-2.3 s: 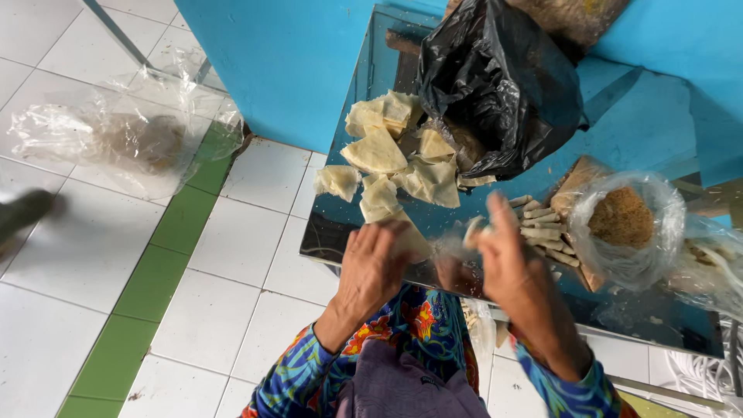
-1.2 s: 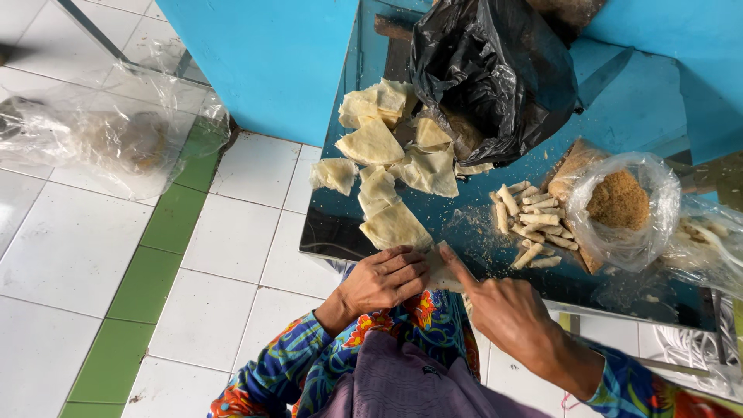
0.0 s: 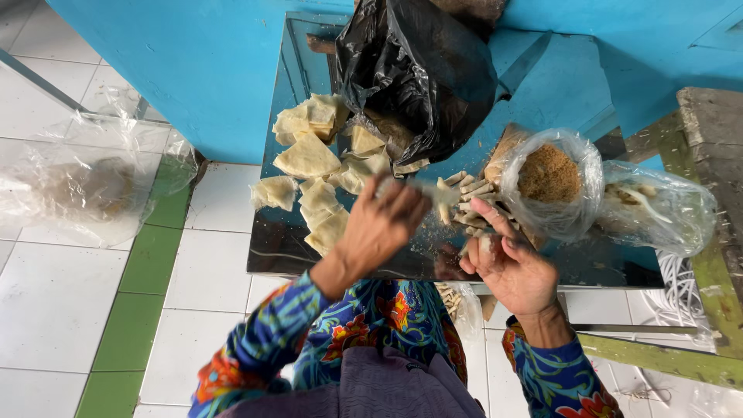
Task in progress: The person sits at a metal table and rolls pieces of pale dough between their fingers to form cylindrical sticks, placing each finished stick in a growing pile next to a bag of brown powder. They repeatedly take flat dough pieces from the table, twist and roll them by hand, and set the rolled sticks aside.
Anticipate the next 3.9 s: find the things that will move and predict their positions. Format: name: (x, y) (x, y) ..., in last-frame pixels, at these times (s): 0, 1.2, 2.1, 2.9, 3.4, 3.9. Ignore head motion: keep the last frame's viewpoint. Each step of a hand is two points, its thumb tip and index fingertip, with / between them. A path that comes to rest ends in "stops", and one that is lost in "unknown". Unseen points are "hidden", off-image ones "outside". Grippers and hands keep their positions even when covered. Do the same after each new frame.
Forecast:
pale dough wrapper: (439, 195) (408, 259) (411, 258) (411, 258) (402, 253) (405, 253)
left hand: (416, 208)/(425, 197) (390, 289)/(397, 268) (390, 284)/(397, 268) (384, 284)/(392, 268) (381, 284)/(390, 268) (385, 292)/(393, 270)
right hand: (509, 241)/(471, 204) (416, 223)/(410, 189) (523, 245)/(487, 236) (534, 192)/(542, 162) (430, 276)/(412, 255) (435, 273)/(413, 262)

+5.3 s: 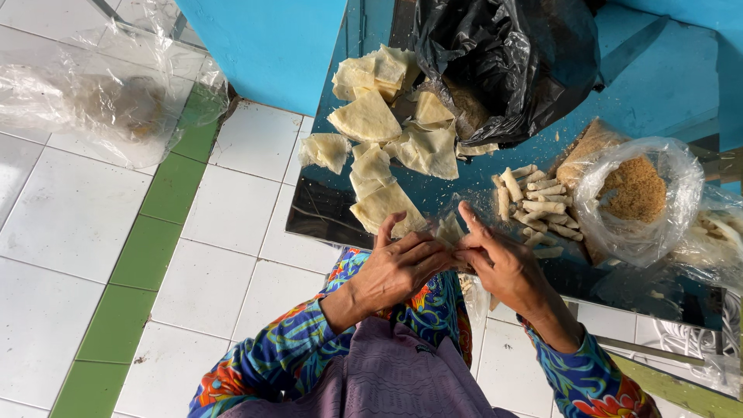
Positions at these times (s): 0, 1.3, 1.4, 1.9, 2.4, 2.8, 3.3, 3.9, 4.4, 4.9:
pale dough wrapper: (449, 235) (456, 228) (458, 230) (457, 224) (457, 227) (454, 224) (453, 203) (534, 149) stops
pale dough wrapper: hidden hidden hidden hidden hidden hidden (402, 211) (387, 210) (489, 171) (453, 214)
left hand: (441, 270)/(448, 257) (448, 235)/(450, 234) (448, 234)/(448, 231) (438, 234)/(445, 228) (435, 238)/(439, 224) (440, 255)/(450, 216) (385, 212)/(388, 187) (371, 222)/(377, 209) (376, 231)/(387, 215) (420, 255)/(441, 230)
right hand: (467, 253)/(467, 208) (460, 242)/(457, 191) (462, 240)/(459, 189) (464, 236)/(469, 196) (465, 236)/(462, 206) (473, 244)/(467, 216) (459, 207)/(464, 164) (404, 209)/(399, 164) (497, 166)/(514, 129) (472, 228)/(468, 191)

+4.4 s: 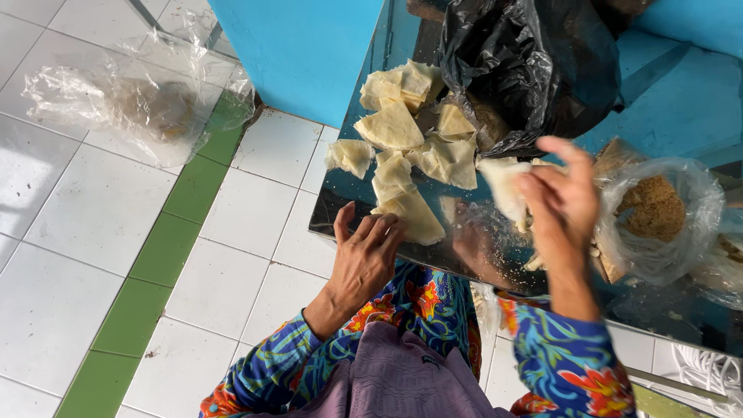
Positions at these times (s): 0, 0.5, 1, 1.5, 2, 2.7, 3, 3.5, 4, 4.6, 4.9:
pale dough wrapper: (506, 186) (468, 226) (464, 227) (488, 231) (498, 209) (483, 246) (483, 246) (479, 245) (474, 244) (485, 247) (485, 247)
left hand: (392, 238)/(404, 223) (434, 264)/(456, 241) (437, 271)/(456, 251) (472, 231)/(475, 189) (477, 209)/(483, 181) (448, 281)/(463, 256) (452, 278)/(463, 255) (450, 275)/(462, 256) (453, 276)/(461, 256) (454, 254)/(455, 239) (456, 248)/(451, 238)
right hand: (514, 181)/(532, 146) (486, 241)/(485, 204) (480, 236)/(482, 209) (506, 224)/(508, 195) (513, 215)/(527, 182) (723, 363)/(720, 328) (670, 359)/(663, 319) (519, 250)/(485, 220) (504, 258)/(483, 223) (623, 214)/(638, 180) (621, 217)/(622, 195)

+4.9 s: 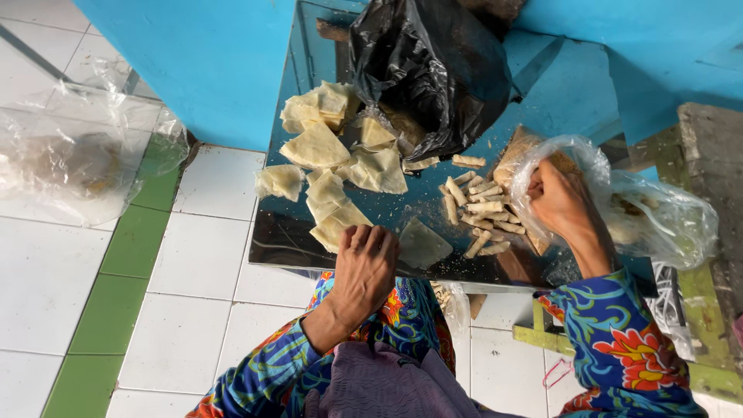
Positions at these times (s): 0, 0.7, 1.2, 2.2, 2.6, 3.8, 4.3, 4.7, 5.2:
pale dough wrapper: (423, 245) (423, 245) (416, 244) (418, 240) (416, 232) (417, 235) (419, 234) (419, 236) (411, 213)
left hand: (397, 251)/(391, 243) (397, 256)/(397, 249) (397, 258)/(397, 252) (405, 269)/(412, 251) (405, 261)/(412, 243) (400, 261)/(407, 238) (404, 261)/(407, 243) (402, 265)/(404, 240) (357, 230)/(358, 193)
right hand: (538, 195)/(535, 176) (524, 197)/(533, 167) (447, 254)/(430, 230) (440, 260)/(435, 217) (425, 246)/(416, 200) (429, 249)/(428, 222) (432, 241)/(428, 210) (439, 248)/(428, 222) (426, 225)/(419, 179)

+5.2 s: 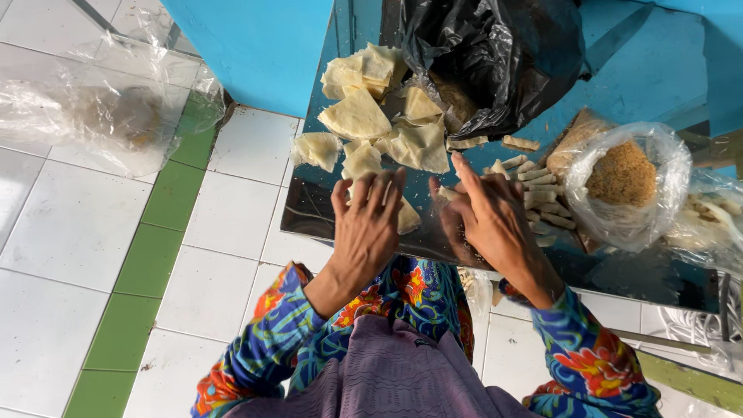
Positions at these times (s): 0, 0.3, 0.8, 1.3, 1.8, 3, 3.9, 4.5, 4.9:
pale dough wrapper: (449, 195) (476, 179) (527, 150) stops
pale dough wrapper: (403, 215) (403, 215) (375, 209) (438, 223) (450, 226) stops
white spoon: (720, 216) (720, 216) (720, 216) (720, 216) (720, 216) (742, 229) (505, 247) (519, 271) (700, 232)
left hand: (391, 207)/(397, 169) (370, 220)/(367, 199) (368, 216)/(368, 197) (416, 245)/(417, 215) (420, 258)/(426, 238) (418, 257)/(428, 236) (479, 276)/(483, 278) (491, 298)/(484, 297) (608, 252)/(615, 246)
right hand: (465, 210)/(464, 159) (528, 200)/(543, 139) (405, 201)/(408, 165) (460, 239)/(455, 221) outside outside (567, 295)/(521, 275) (565, 284)/(532, 255) (633, 310)/(631, 257)

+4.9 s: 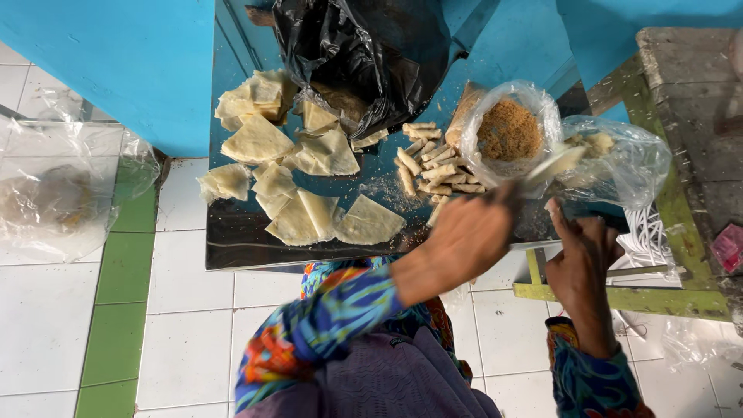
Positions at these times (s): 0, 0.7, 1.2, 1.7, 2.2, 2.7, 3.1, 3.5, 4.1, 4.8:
left hand: (508, 207)/(513, 200) (588, 162)/(584, 160) (364, 255)/(365, 228) (360, 254)/(364, 233) (317, 231)/(322, 205) (348, 228)/(344, 215) (336, 237)/(343, 213) (327, 236)/(323, 214) (348, 248)/(346, 224) (359, 241)/(357, 217)
right hand: (564, 253)/(546, 206) (589, 256)/(564, 228) (434, 221)/(392, 203) (406, 215)/(403, 202) (452, 220)/(425, 217) (496, 157)/(491, 138) (514, 145)/(518, 115) (388, 224)/(389, 212) (405, 227)/(396, 195) (374, 239)/(377, 203)

